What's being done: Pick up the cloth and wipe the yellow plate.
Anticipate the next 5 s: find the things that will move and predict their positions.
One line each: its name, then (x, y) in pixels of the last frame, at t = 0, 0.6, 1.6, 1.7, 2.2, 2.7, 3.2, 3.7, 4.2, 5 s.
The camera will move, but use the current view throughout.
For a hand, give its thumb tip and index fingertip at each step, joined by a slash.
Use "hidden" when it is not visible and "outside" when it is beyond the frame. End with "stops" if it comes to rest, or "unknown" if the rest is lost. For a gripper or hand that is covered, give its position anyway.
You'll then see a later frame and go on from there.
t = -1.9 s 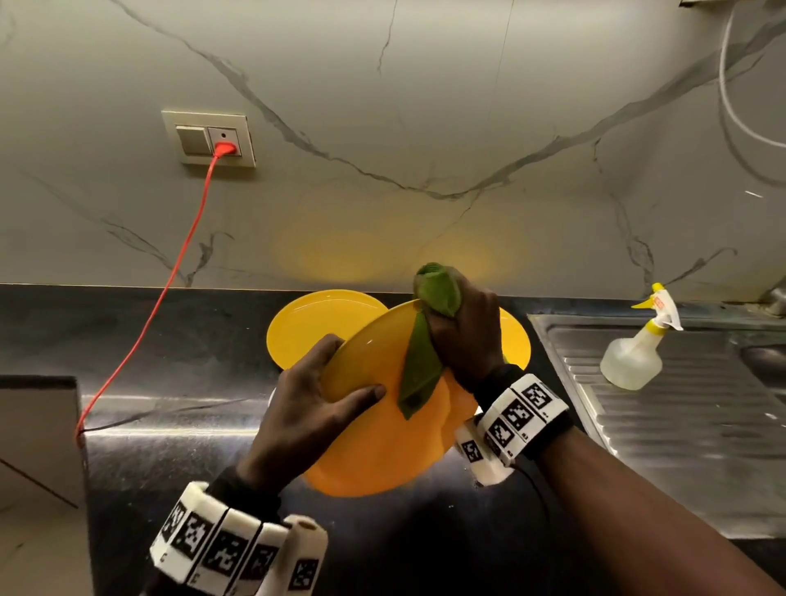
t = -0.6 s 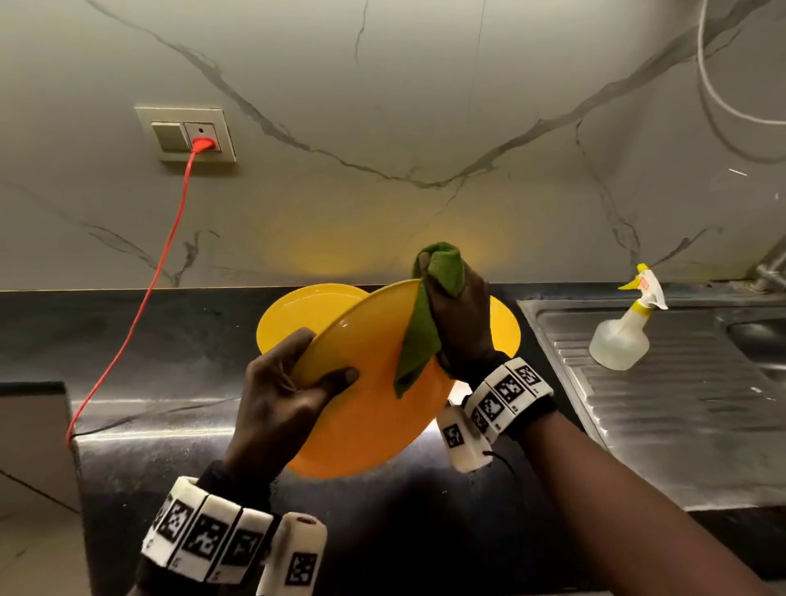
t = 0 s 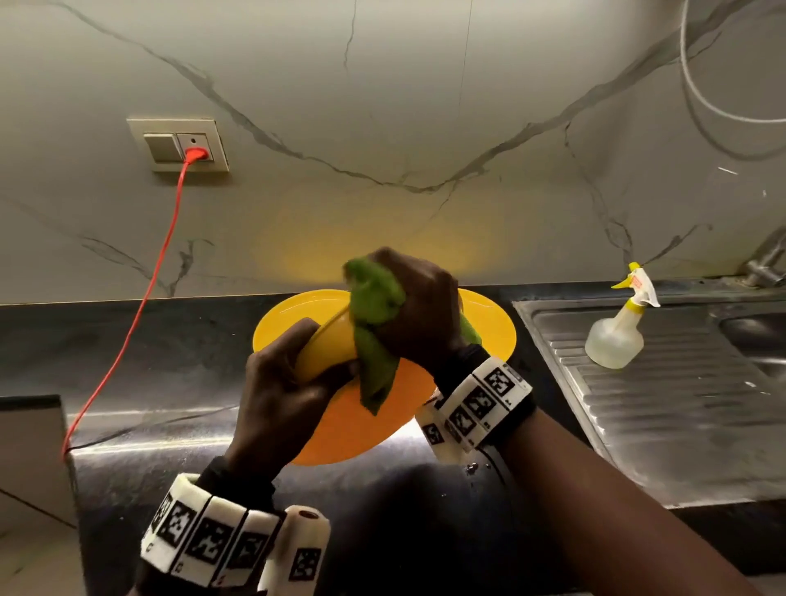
yellow plate: (366, 379) (375, 377) (374, 380) (367, 376) (377, 389) (367, 387) (366, 395) (373, 404) (372, 395) (360, 390)
green cloth: (375, 322) (371, 331) (362, 342) (374, 342) (382, 337) (447, 314) (403, 329) (367, 354) (441, 320) (425, 317)
left hand: (357, 367)/(333, 358) (376, 368)/(372, 331) (361, 363)/(362, 327) (368, 367)/(345, 344) (385, 394)/(368, 340) (354, 394)/(324, 366) (367, 390)/(334, 370) (381, 401)/(387, 363) (361, 402)/(320, 389) (351, 399)/(321, 382)
right hand: (360, 287)/(364, 272) (350, 310)/(361, 294) (349, 324)/(356, 325) (368, 309)/(378, 298) (365, 309)/(379, 297) (445, 257)/(439, 279) (387, 293)/(389, 282) (355, 328)/(365, 321) (432, 271)/(429, 286) (416, 275)/(411, 271)

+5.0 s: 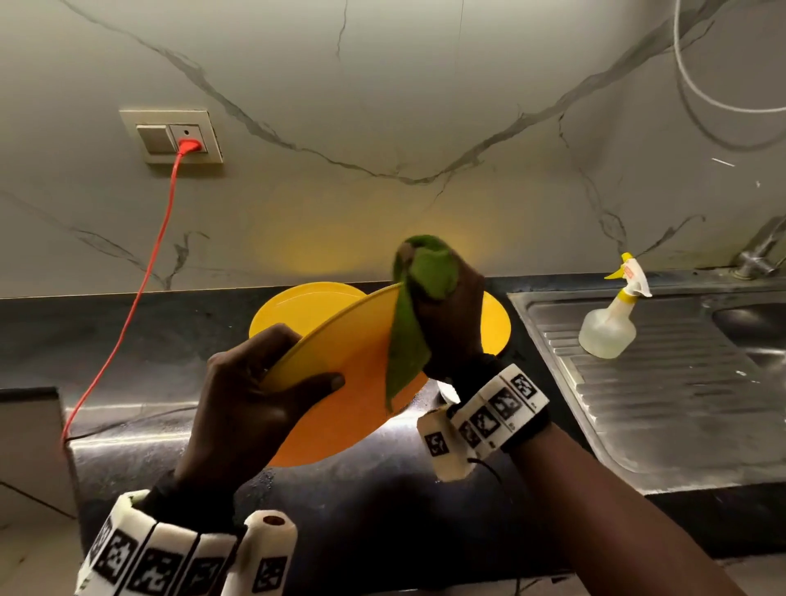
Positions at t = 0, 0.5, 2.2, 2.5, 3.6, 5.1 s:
yellow plate: (350, 375) (355, 392) (374, 364) (364, 351) (364, 310) (366, 384)
green cloth: (415, 305) (351, 333) (397, 300) (394, 322) (462, 316) (381, 327)
left hand: (341, 383)/(312, 367) (379, 377)/(369, 326) (346, 345)/(378, 346) (335, 334)/(341, 374) (296, 347)/(328, 340) (370, 366)/(361, 311)
right hand: (406, 263)/(402, 260) (338, 316)/(351, 304) (396, 273)/(399, 252) (373, 317)/(392, 292) (459, 280)/(447, 300) (372, 301)/(380, 285)

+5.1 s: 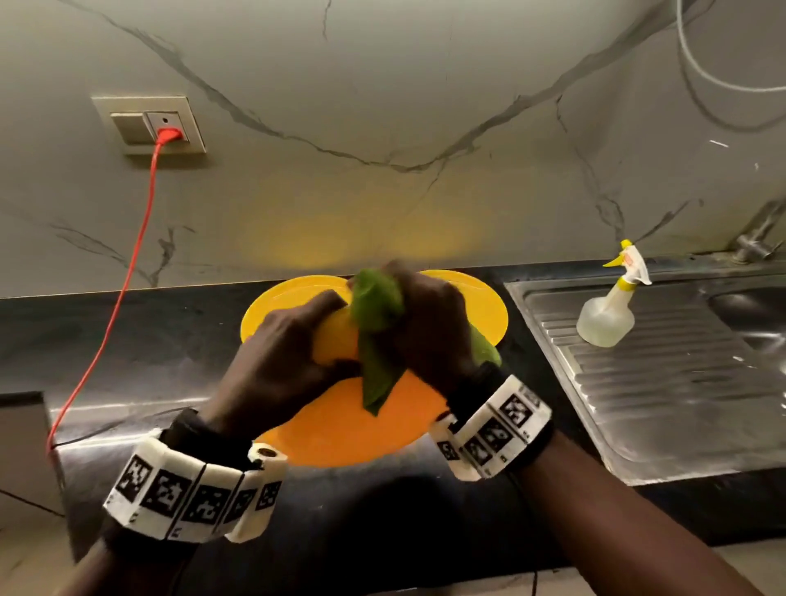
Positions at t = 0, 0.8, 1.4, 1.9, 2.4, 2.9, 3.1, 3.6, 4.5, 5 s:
yellow plate: (362, 387) (364, 362) (371, 344) (353, 336) (370, 313) (362, 367) (341, 362) (366, 282) (360, 362) (351, 367)
green cloth: (377, 326) (427, 288) (417, 320) (425, 295) (456, 322) (353, 316) (390, 295) (477, 301) (328, 360) (338, 336)
left hand: (366, 368)/(355, 309) (363, 370)/(339, 324) (356, 332)/(332, 312) (304, 345)/(278, 314) (332, 345)/(309, 327) (341, 351)/(336, 316) (323, 358)/(298, 336) (300, 312)/(237, 246) (290, 316)/(308, 284) (292, 319)/(323, 291)
right hand: (366, 299)/(375, 281) (408, 241)/(410, 244) (388, 319)/(422, 272) (433, 265)/(444, 247) (476, 279)/(458, 289) (327, 316)/(324, 274) (373, 276)/(371, 255) (464, 274)/(465, 264) (292, 395)/(314, 326) (305, 363)/(327, 306)

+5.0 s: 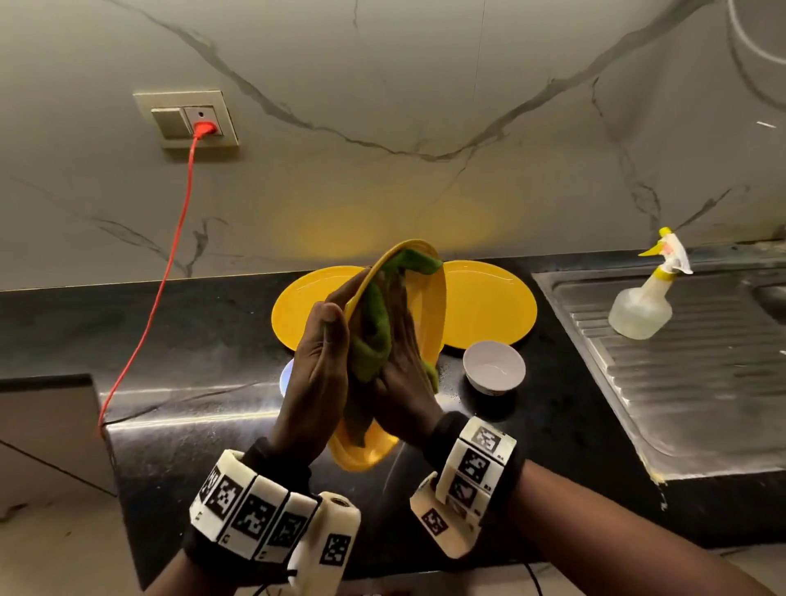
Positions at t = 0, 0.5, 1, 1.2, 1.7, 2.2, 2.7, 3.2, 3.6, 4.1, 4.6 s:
yellow plate: (391, 350) (391, 353) (387, 362) (395, 369) (371, 327) (380, 328) (379, 331) (388, 317) (387, 313) (358, 315) (365, 332)
green cloth: (375, 322) (352, 365) (402, 307) (367, 316) (415, 344) (365, 296) (428, 309) (347, 323) (355, 349) (386, 405) (368, 295)
left hand: (337, 302)/(361, 277) (307, 306)/(350, 273) (351, 321)/(360, 280) (339, 312)/(353, 277) (322, 308)/(333, 255) (322, 296)/(335, 255) (334, 307)/(340, 258) (309, 277)/(324, 238) (325, 282)/(326, 243) (294, 285)/(289, 246) (311, 287)/(307, 251)
right hand: (345, 347)/(362, 292) (319, 393)/(339, 321) (371, 311)/(403, 289) (337, 335)/(357, 290) (420, 307)/(424, 310) (363, 331)/(357, 272) (444, 289)/(456, 276) (334, 330)/(335, 303) (330, 348)/(335, 316) (376, 404)/(366, 390) (356, 303)/(359, 263)

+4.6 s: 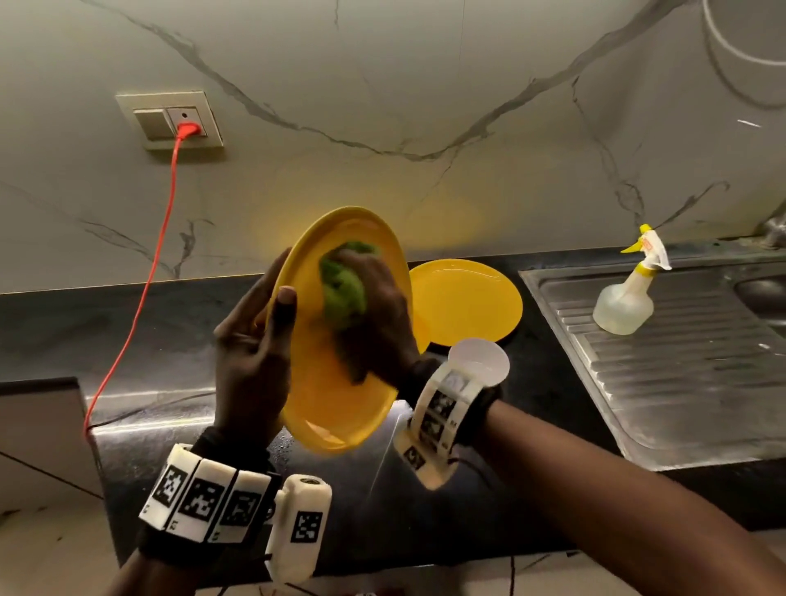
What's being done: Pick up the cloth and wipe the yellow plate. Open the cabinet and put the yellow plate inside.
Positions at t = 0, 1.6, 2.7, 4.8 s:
yellow plate: (340, 329) (352, 308) (249, 177) outside
green cloth: (344, 292) (565, 380) (580, 348) (580, 348)
left hand: (284, 285)/(282, 250) (274, 273)/(271, 247) (182, 114)/(132, 35) outside
right hand: (336, 301)/(338, 262) (532, 415)/(554, 373) outside unknown

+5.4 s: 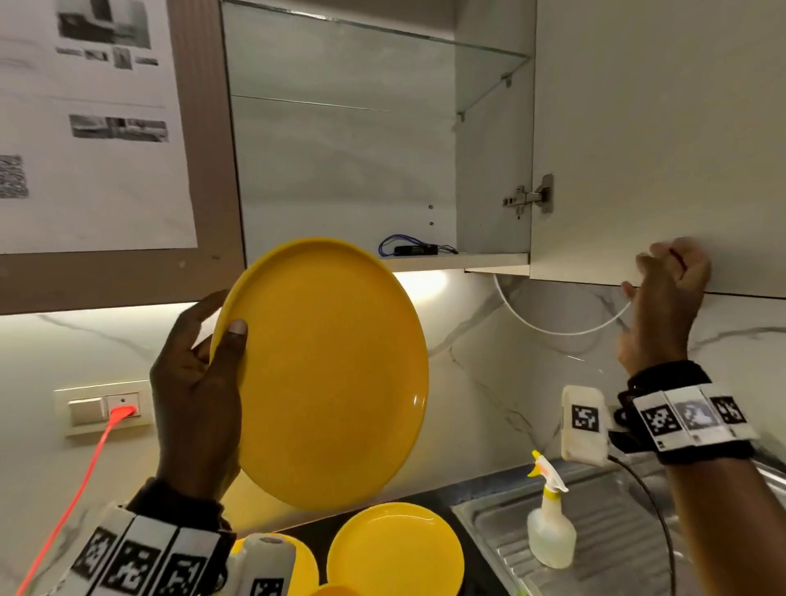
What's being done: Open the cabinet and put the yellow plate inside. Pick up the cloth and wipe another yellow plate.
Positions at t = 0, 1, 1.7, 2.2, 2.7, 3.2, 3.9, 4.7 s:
yellow plate: (323, 375) (344, 198) outside outside outside (358, 27) (358, 57) hidden
brown cabinet door: (663, 138) (598, 38) (598, 38) (598, 38) (598, 38) (598, 38) (598, 38) hidden
left hand: (231, 316)/(223, 285) (165, 115)/(176, 93) (267, 83)/outside outside outside (313, 18)/outside (318, 82)/(311, 6) (352, 416)/(351, 415)
right hand: (639, 259)/(666, 242) (439, 253)/(428, 231) (445, 34)/(431, 30) outside outside (404, 34)/outside (403, 73)/outside (422, 364)/(420, 337)

